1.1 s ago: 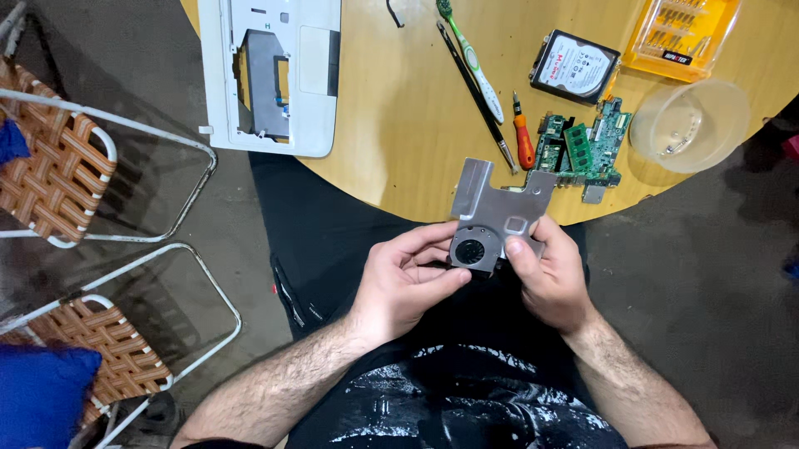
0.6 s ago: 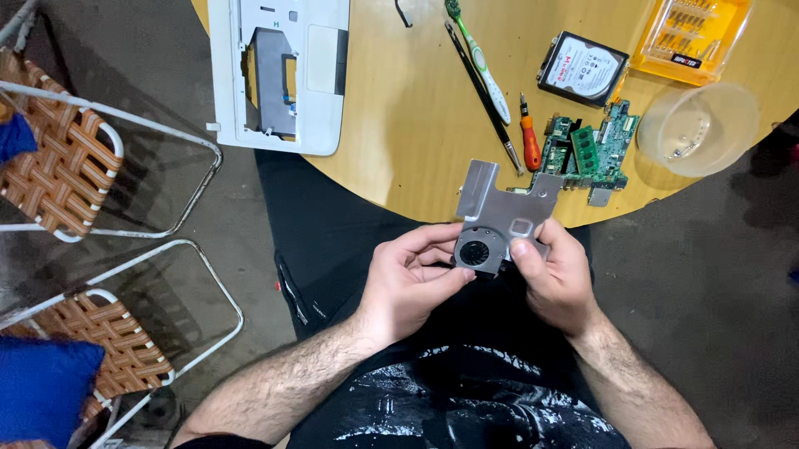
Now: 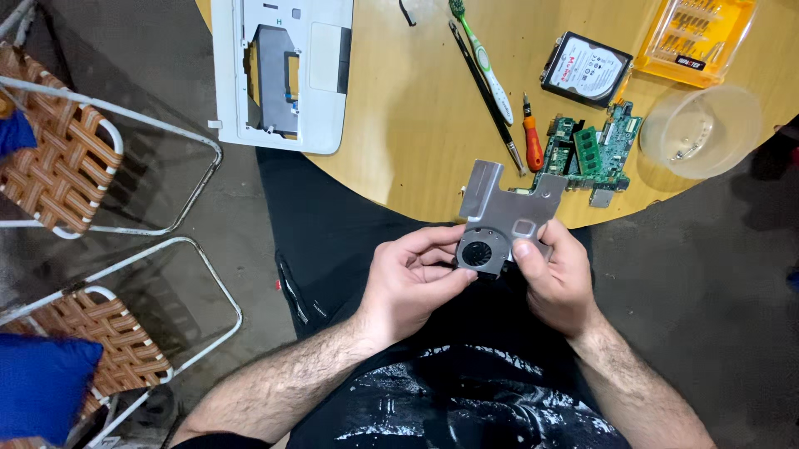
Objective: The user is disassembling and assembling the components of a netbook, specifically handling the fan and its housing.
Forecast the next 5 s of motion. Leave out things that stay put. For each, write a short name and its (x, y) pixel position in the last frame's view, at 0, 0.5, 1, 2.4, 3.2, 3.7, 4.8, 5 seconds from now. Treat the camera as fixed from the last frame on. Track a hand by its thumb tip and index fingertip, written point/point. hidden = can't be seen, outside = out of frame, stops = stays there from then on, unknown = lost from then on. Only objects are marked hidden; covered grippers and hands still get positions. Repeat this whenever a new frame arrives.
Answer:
metal heatsink plate with cooling fan: (506, 218) (504, 217) (506, 215) (418, 168) (421, 180) (395, 184) (390, 181) (399, 173)
left hand: (473, 277)/(464, 230) (475, 274)/(466, 230) (470, 266)/(465, 227) (399, 205)/(390, 184) (405, 207)/(389, 197) (382, 211)/(367, 208) (375, 208)/(355, 201) (379, 200)/(362, 197)
right hand: (523, 239)/(524, 252) (524, 236)/(522, 251) (522, 237)/(522, 250) (418, 191)/(434, 155) (440, 202)/(462, 148) (408, 222)/(401, 216) (397, 227)/(383, 217) (402, 221)/(390, 212)

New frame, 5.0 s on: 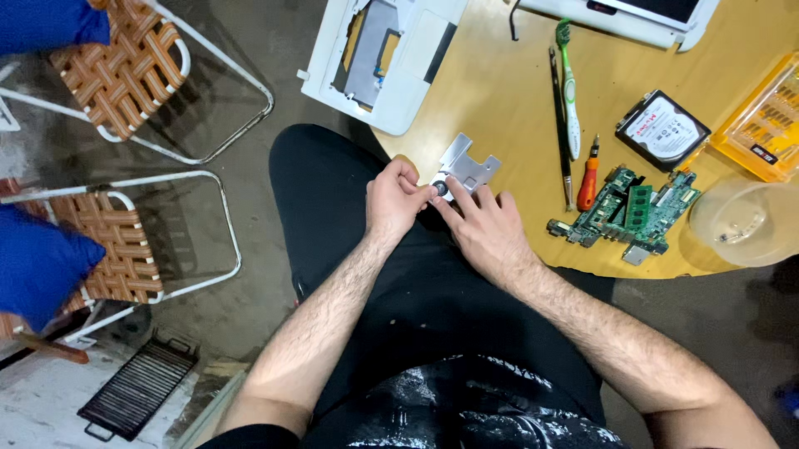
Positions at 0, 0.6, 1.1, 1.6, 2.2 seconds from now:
metal heatsink plate with cooling fan: (462, 171) (521, 126) (521, 122) stops
left hand: (432, 190)/(418, 182) (483, 152)/(475, 145) (478, 167)/(499, 149) (487, 165)/(499, 145) (492, 165)/(500, 147)
right hand: (452, 216)/(442, 204) (505, 175)/(497, 161) (496, 186)/(495, 156) (496, 188)/(494, 156) (511, 180)/(505, 154)

